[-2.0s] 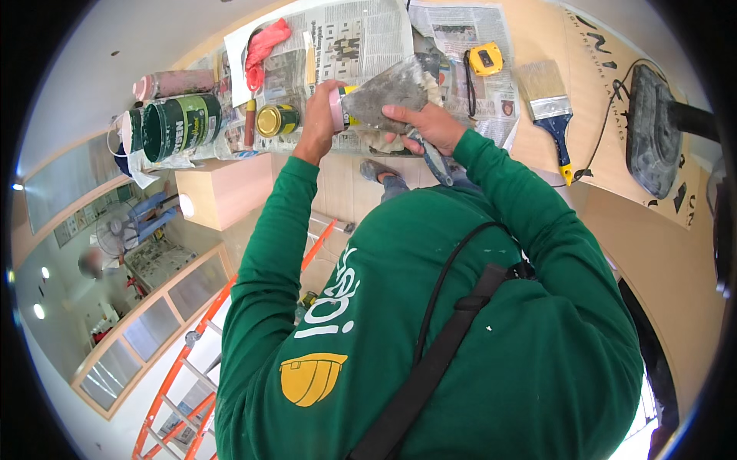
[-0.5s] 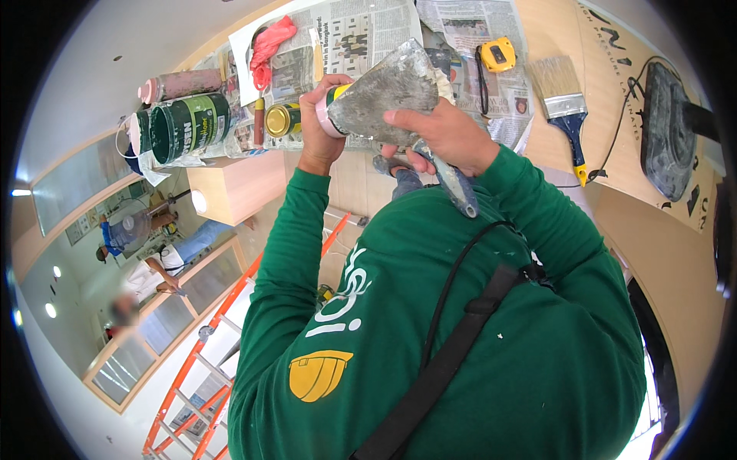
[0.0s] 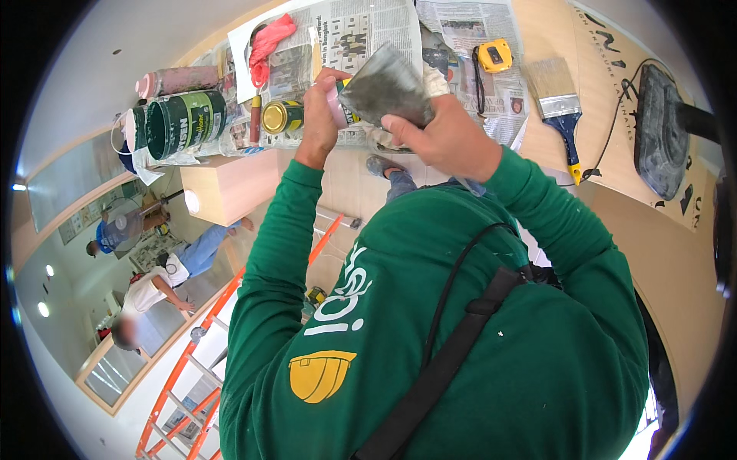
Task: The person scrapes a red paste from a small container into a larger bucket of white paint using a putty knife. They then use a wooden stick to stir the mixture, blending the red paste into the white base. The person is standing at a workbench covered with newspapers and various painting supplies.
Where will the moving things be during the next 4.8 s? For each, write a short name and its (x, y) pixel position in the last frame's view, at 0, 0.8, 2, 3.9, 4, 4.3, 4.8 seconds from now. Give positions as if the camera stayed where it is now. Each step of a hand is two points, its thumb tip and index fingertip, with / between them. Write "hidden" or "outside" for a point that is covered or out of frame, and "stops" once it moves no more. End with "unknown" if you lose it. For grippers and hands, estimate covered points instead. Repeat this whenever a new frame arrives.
small yellow-labelled tub with pink-red lid: (342, 103) (350, 98) (365, 109) (366, 104) (366, 103) (369, 105) (379, 105)
wide putty knife with blue handle: (394, 94) (397, 98) (402, 90) (398, 120) (400, 119) (403, 98) (431, 99)
left hand: (326, 79)/(351, 80) (331, 75)/(354, 81) (344, 85)/(354, 93) (341, 83)/(354, 88) (342, 83)/(354, 88) (341, 81)/(354, 89) (354, 79)/(359, 88)
right hand: (389, 122)/(394, 127) (394, 120)/(396, 112) (399, 110)/(396, 99) (416, 126)/(397, 107) (424, 122)/(398, 102) (401, 117)/(401, 108) (420, 117)/(422, 131)

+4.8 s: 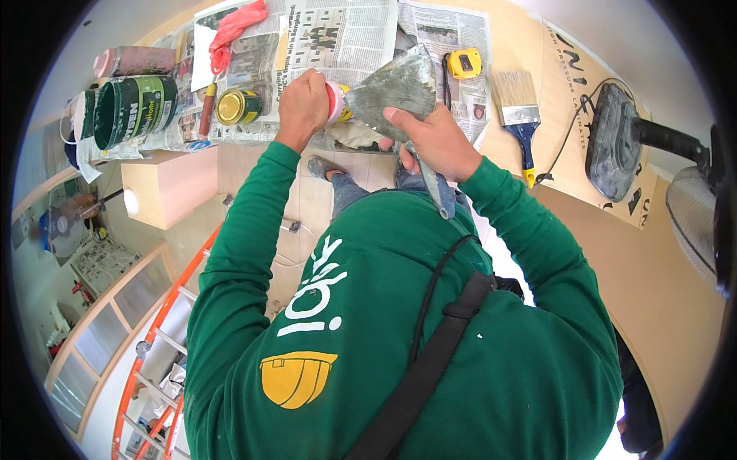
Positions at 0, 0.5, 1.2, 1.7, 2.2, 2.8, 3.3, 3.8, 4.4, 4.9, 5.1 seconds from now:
small yellow-labelled tub with pink-red lid: (339, 102) (347, 104) (353, 103) (349, 107) (335, 100) (331, 121) (308, 101) (305, 110) (310, 99) (306, 89) (307, 88)
wide putty knife with blue handle: (401, 99) (410, 96) (384, 79) (410, 77) (431, 102) (417, 81) (389, 102) (367, 101) (377, 91) (381, 81) (385, 79)
left hand: (318, 73)/(320, 83) (332, 74)/(327, 84) (337, 75)/(330, 82) (330, 77)/(329, 84) (349, 115)/(323, 73) (331, 135)/(308, 91) (263, 104)/(306, 68) (264, 102)/(308, 71) (288, 90)/(301, 66) (291, 79)/(291, 66) (295, 77)/(290, 69)
right hand: (388, 116)/(386, 130) (398, 109)/(396, 120) (381, 114)/(403, 120) (405, 99)/(412, 114) (428, 109)/(425, 106) (424, 86)/(414, 88) (391, 105)/(381, 113) (371, 102)/(360, 112) (364, 99)/(362, 102) (373, 86)/(367, 88) (373, 91)/(371, 85)

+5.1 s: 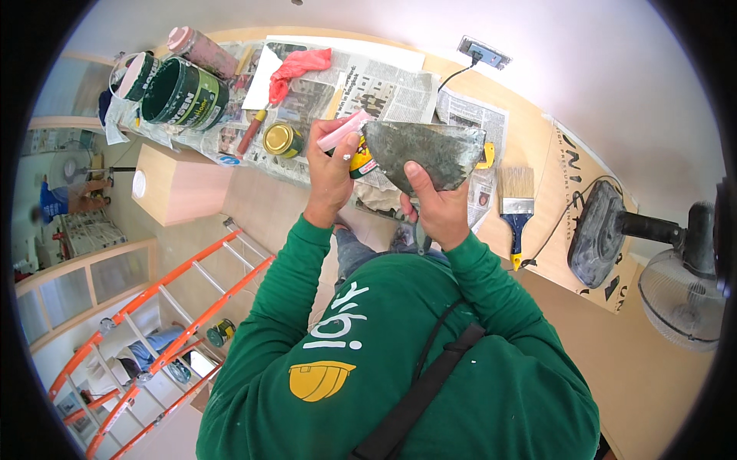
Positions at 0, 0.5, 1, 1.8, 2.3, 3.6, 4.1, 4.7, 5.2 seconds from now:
small yellow-labelled tub with pink-red lid: (355, 147) (362, 159) (363, 160) (355, 160) (348, 167) (371, 173) (372, 177) (378, 178) (379, 173)
wide putty knife with blue handle: (421, 159) (416, 170) (433, 162) (428, 177) (417, 171) (428, 160) (413, 156) (405, 179) (395, 163)
left hand: (350, 135)/(344, 125) (349, 148)/(367, 129) (352, 145)/(365, 132) (364, 167)/(343, 134) (368, 180)/(345, 145) (380, 182)/(363, 146) (386, 190)/(368, 150) (390, 190)/(373, 150) (381, 180)/(370, 150)
right hand: (411, 166)/(409, 161) (421, 168)/(405, 182) (426, 167)/(420, 164) (422, 178)/(414, 185) (407, 179)/(403, 191) (422, 173)/(434, 197) (414, 172)/(422, 180) (401, 183)/(405, 185) (403, 187)/(409, 174)

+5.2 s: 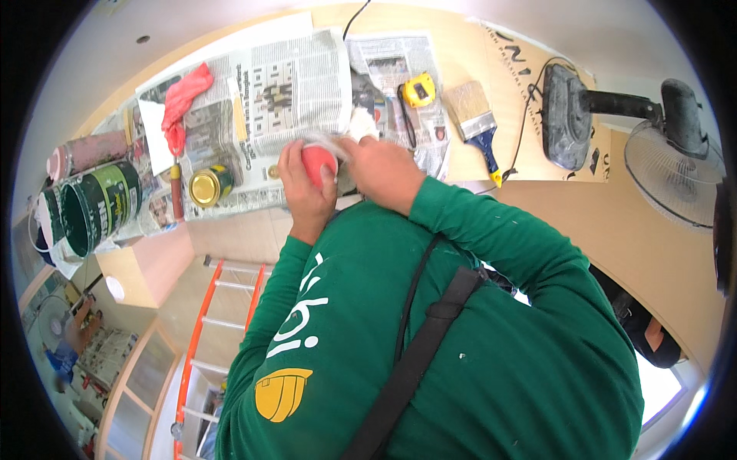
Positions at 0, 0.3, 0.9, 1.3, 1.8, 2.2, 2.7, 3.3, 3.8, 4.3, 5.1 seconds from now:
small yellow-labelled tub with pink-red lid: (320, 163) (316, 165) (316, 167) (319, 168) (311, 164) (312, 167) (318, 166) (299, 153) (308, 160) (310, 164) (330, 224)
wide putty knife with blue handle: (332, 146) (366, 133) (361, 123) (331, 160) (373, 129) (365, 127) (348, 135) (323, 180) (353, 127) (329, 91) (337, 110)
left hand: (327, 169)/(299, 146) (323, 166)/(298, 144) (322, 169)/(298, 145) (327, 167)/(299, 145) (316, 166)/(294, 143) (318, 167)/(294, 144) (326, 167)/(301, 143) (324, 164)/(294, 141) (312, 161)/(289, 139) (330, 166)/(286, 141) (319, 235)/(302, 176)
right hand: (353, 167)/(352, 150) (367, 152)/(382, 162) (360, 140)/(387, 153) (350, 177)/(346, 161) (373, 140)/(395, 169) (367, 137)/(396, 162) (354, 161)/(355, 148) (357, 174)/(342, 146) (360, 145)/(371, 147) (350, 115)/(337, 86) (330, 191)/(328, 183)

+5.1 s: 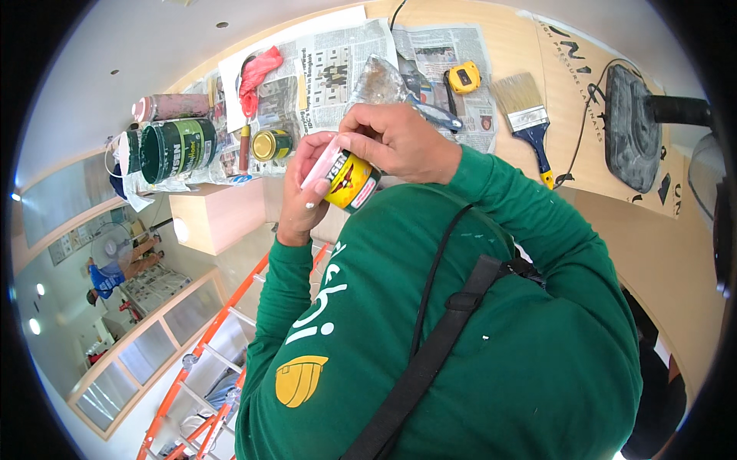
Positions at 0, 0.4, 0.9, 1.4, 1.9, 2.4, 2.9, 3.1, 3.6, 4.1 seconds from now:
small yellow-labelled tub with pink-red lid: (343, 177) (361, 205) (359, 218) (363, 224) (354, 223) (331, 204) (310, 236) (291, 258) (260, 320) (259, 332)
left hand: (327, 181)/(333, 136) (338, 205)/(361, 158) (377, 226)/(375, 177) (367, 227)/(378, 180) (365, 235)/(375, 183) (316, 197)/(332, 170) (299, 235)/(300, 221) (277, 259)/(278, 244) (253, 323)/(250, 315) (256, 335)/(253, 329)
right hand: (342, 144)/(346, 140) (367, 191)/(373, 175) (380, 211)/(383, 202) (382, 202)/(380, 200) (370, 217)/(373, 214) (384, 143)/(385, 154) (375, 181)/(380, 175) (384, 174)/(385, 165) (305, 196)/(309, 187) (266, 202)/(279, 190)

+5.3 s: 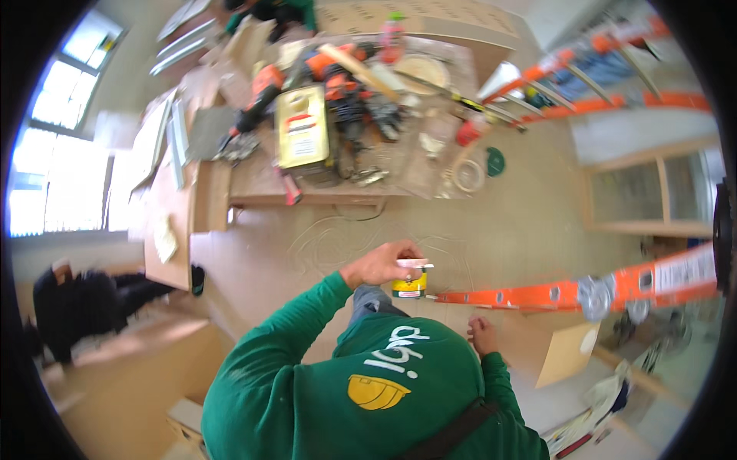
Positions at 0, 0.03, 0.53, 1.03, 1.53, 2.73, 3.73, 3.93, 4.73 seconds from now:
small yellow-labelled tub with pink-red lid: (410, 278) (405, 279) (393, 266) (379, 245) (379, 244) (315, 429) outside stops
small narrow metal knife: hidden hidden (427, 55) (427, 55) hidden (194, 362) outside outside outside
left hand: (418, 278)/(424, 264) (413, 277)/(419, 264) (398, 270)/(401, 253) (385, 248)/(371, 229) (396, 246)/(368, 229) (312, 428)/(307, 431) outside outside outside
right hand: (472, 321)/(469, 320) (472, 314)/(469, 313) (452, 277)/(457, 270) (466, 35)/(463, 35) (410, 59)/(415, 57) (202, 346)/(203, 343) outside outside outside

